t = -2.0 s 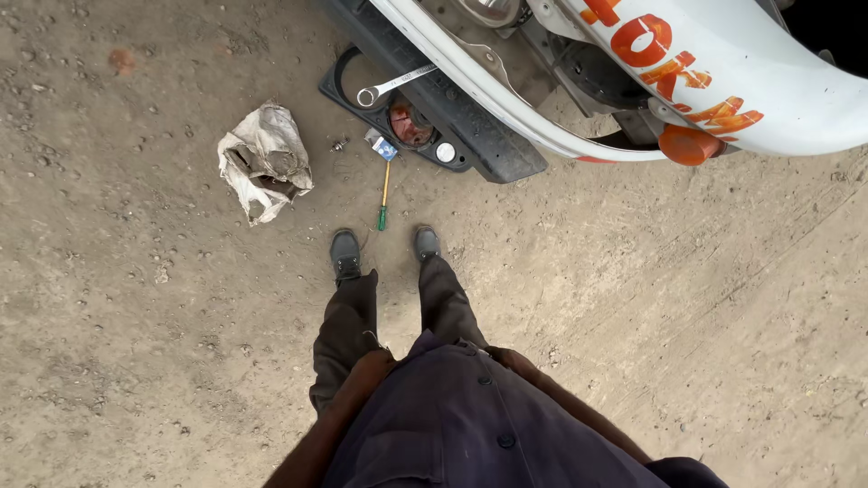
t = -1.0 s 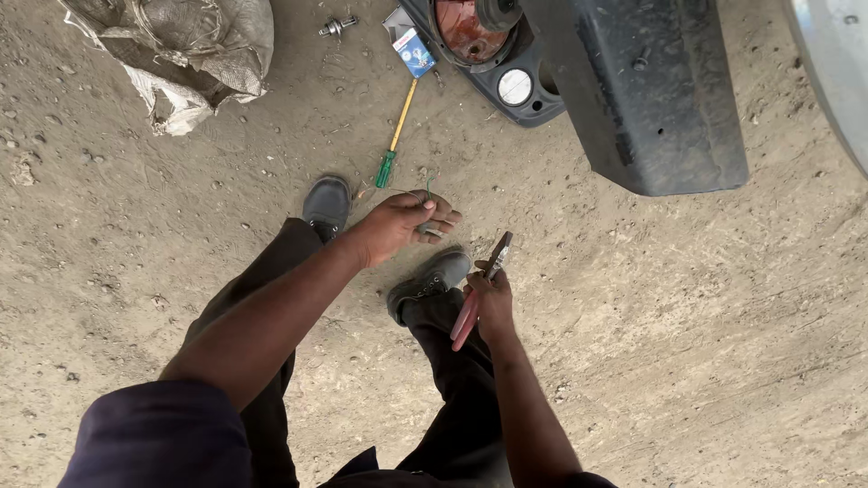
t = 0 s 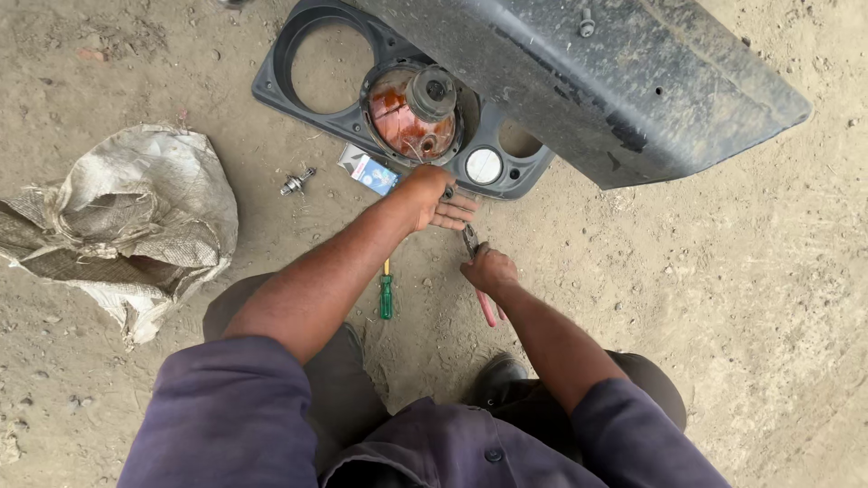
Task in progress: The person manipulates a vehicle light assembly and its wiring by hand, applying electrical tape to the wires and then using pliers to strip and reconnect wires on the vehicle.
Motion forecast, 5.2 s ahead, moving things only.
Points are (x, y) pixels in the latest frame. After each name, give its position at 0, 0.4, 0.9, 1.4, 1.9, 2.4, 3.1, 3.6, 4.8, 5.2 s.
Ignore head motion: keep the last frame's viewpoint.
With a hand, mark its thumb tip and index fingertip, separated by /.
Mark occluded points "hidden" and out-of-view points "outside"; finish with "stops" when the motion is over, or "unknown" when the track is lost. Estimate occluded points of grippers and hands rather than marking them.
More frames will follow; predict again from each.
pink-handled pliers: (481, 275) (438, 274) stops
black bulb socket with wires: (446, 192) (443, 177) (438, 146) (504, 245) (489, 250) (412, 174) hidden hidden hidden hidden
translucent plastic jar of bulbs: hidden hidden hidden hidden hidden (303, 196) (484, 233) (467, 230) (487, 251) (481, 243)
peach-colored jar lid: hidden hidden hidden hidden hidden (238, 213) (415, 217) (482, 218) (632, 82) hidden
left hand: (450, 175)/(457, 185) (469, 152)/(487, 162) (417, 145)/(412, 164) (184, 208)/(175, 206) (167, 206)/(153, 199) (311, 256)/(301, 145) (495, 244)/(506, 204) (499, 209)/(460, 175) (644, 113)/(595, 42) (515, 285)/(515, 251)
right hand: (461, 262)/(481, 254) (482, 195)/(487, 169) (443, 143)/(447, 132) (501, 216)/(498, 210) (493, 232)/(486, 228) (410, 163)/(400, 154) (503, 199)/(475, 176) (494, 210)/(465, 189) (527, 219)/(498, 203) (522, 215)/(489, 196)

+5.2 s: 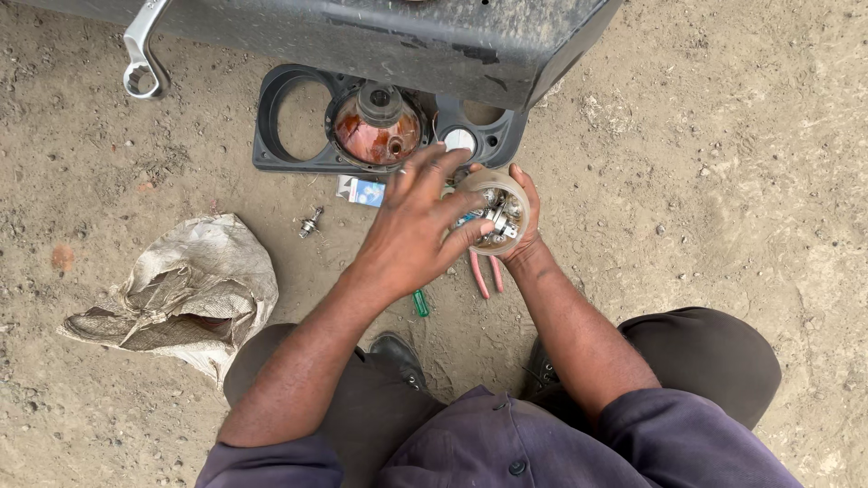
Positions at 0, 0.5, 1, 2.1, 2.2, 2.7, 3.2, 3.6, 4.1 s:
translucent plastic jar of bulbs: (494, 213) (498, 215) (498, 216) (479, 213) (473, 212) (440, 226) (436, 234) (430, 235) (444, 223)
left hand: (490, 230)/(478, 200) (473, 229)/(473, 205) (457, 218)/(459, 198) (451, 249)/(446, 238) (450, 244)/(440, 232) (413, 247)/(420, 225) (411, 254)/(420, 223) (419, 254)/(423, 228) (419, 247)/(426, 218)
right hand: (518, 166)/(474, 168) (519, 167)/(473, 172) (520, 165)/(474, 169) (497, 175)/(464, 179) (492, 174)/(464, 178) (459, 183)/(434, 192) (459, 189)/(431, 199) (454, 192)/(433, 202) (468, 182)/(445, 191)

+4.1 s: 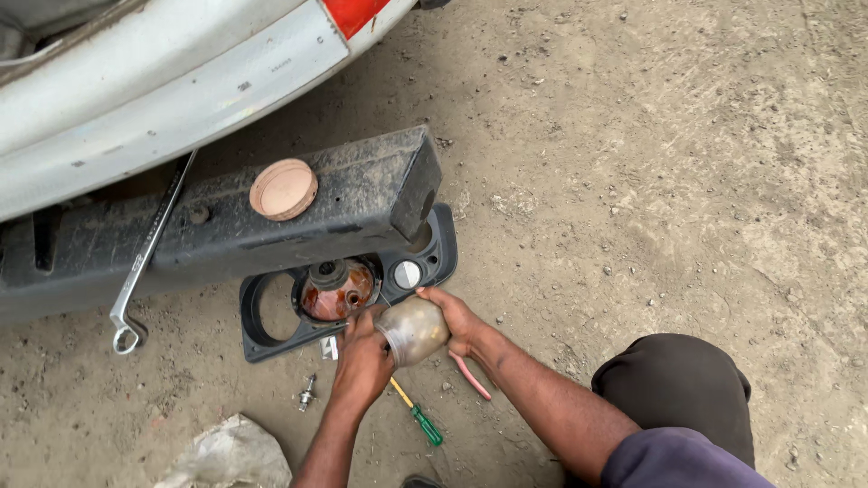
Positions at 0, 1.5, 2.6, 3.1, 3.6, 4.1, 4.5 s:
translucent plastic jar of bulbs: (412, 329) (425, 302) (421, 299) (423, 294) (417, 303) (418, 304) (416, 325)
peach-colored jar lid: (283, 190) (286, 180) (383, 312) (384, 310) (378, 326) (384, 332) (402, 334)
left hand: (394, 357)/(394, 330) (330, 193)/(282, 167) (406, 312)/(367, 300) (417, 326)/(367, 295) (417, 358)/(375, 298) (422, 361)/(367, 320) (419, 361)/(373, 330)
right hand: (420, 289)/(406, 302) (437, 269)/(401, 280) (436, 268)/(413, 272) (437, 262)/(416, 268) (423, 268)/(401, 281) (422, 271)/(404, 282) (415, 286)/(403, 301)

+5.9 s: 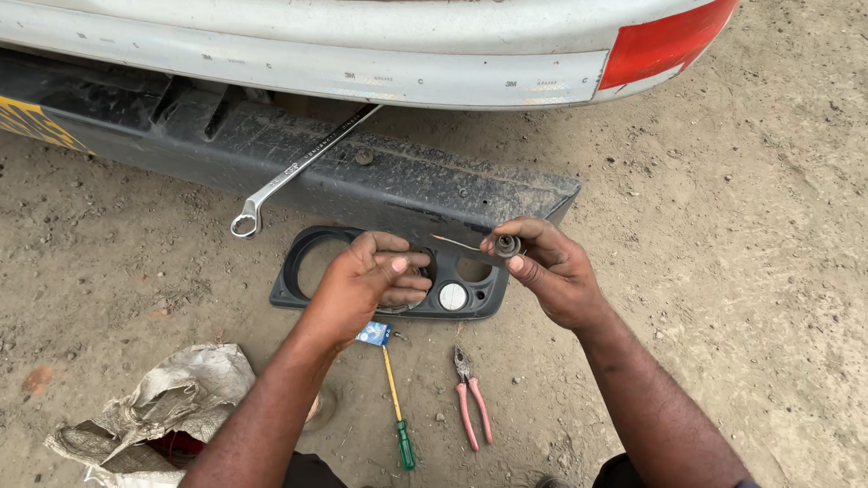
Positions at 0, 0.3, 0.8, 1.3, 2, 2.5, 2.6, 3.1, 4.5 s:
black bulb socket with wires: (506, 245) (498, 265) (478, 272) (455, 255) (466, 259) (452, 261) (451, 262) (449, 272) (417, 244)
small clear glass bulb: hidden (460, 262) (433, 265) (442, 254) (441, 257) hidden hidden hidden hidden
left hand: (396, 265)/(403, 255) (462, 269)/(465, 246) (431, 287)/(431, 254) (434, 253)/(444, 244) (436, 263)/(444, 249) (425, 260)/(436, 257) (424, 261)/(437, 259) (429, 269)/(440, 270) (405, 255)/(406, 241)
right hand: (510, 264)/(498, 235) (505, 278)/(487, 253) (483, 277)/(472, 253) (457, 276)/(456, 234) (473, 279)/(472, 247) (458, 274)/(459, 245) (457, 272)/(457, 247) (451, 284)/(444, 260) (457, 250)/(457, 235)

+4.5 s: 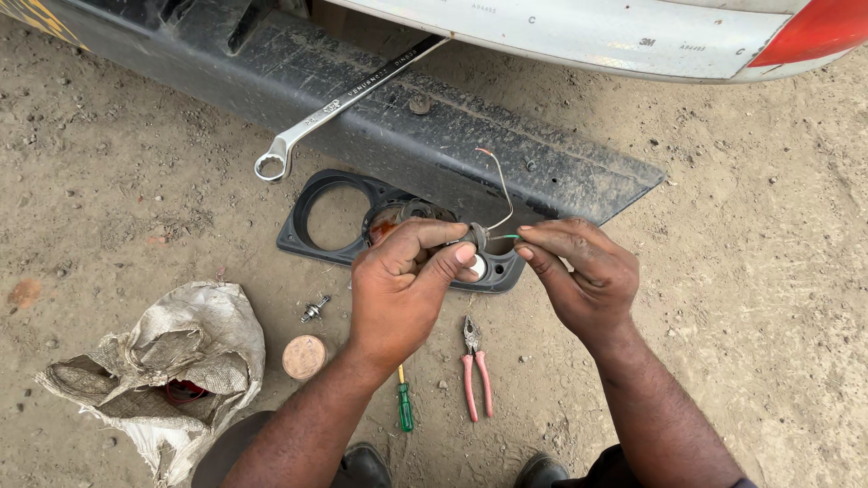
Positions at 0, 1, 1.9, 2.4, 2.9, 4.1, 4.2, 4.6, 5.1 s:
black bulb socket with wires: (475, 237) (498, 254) (484, 248) (482, 247) (484, 243) (483, 243) stops
left hand: (462, 251)/(463, 234) (488, 272)/(498, 252) (479, 262)/(476, 247) (472, 259)/(471, 241) (473, 258)/(471, 243) (474, 264)/(470, 251) (477, 266)/(473, 252) (478, 267)/(474, 252) (482, 268)/(480, 256)
right hand: (518, 248)/(524, 232) (514, 258)/(497, 265) (516, 264)/(489, 256) (509, 266)/(491, 255) (501, 255)/(502, 238) (533, 251)/(529, 236) (507, 266)/(514, 243) (498, 260)/(504, 239) (510, 264)/(496, 239)

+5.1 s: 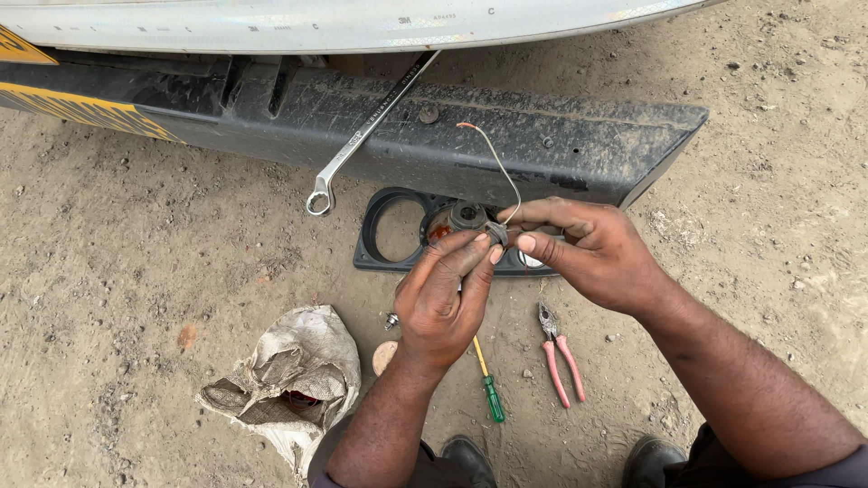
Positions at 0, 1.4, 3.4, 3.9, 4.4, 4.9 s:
black bulb socket with wires: (496, 236) (486, 238) hidden (469, 220) (520, 256) (545, 266)
black electrical tape roll: hidden hidden (643, 299) (512, 198) (513, 220) (512, 256)
left hand: (493, 256)/(484, 246) (477, 256)/(470, 241) outside (462, 239)/(444, 203) (518, 271)/(502, 246) (461, 222)/(508, 223)
right hand: (525, 245)/(510, 223) (526, 238)/(518, 214) (672, 319)/(678, 281) (533, 215)/(545, 173) (530, 256)/(531, 213) (551, 253)/(530, 239)

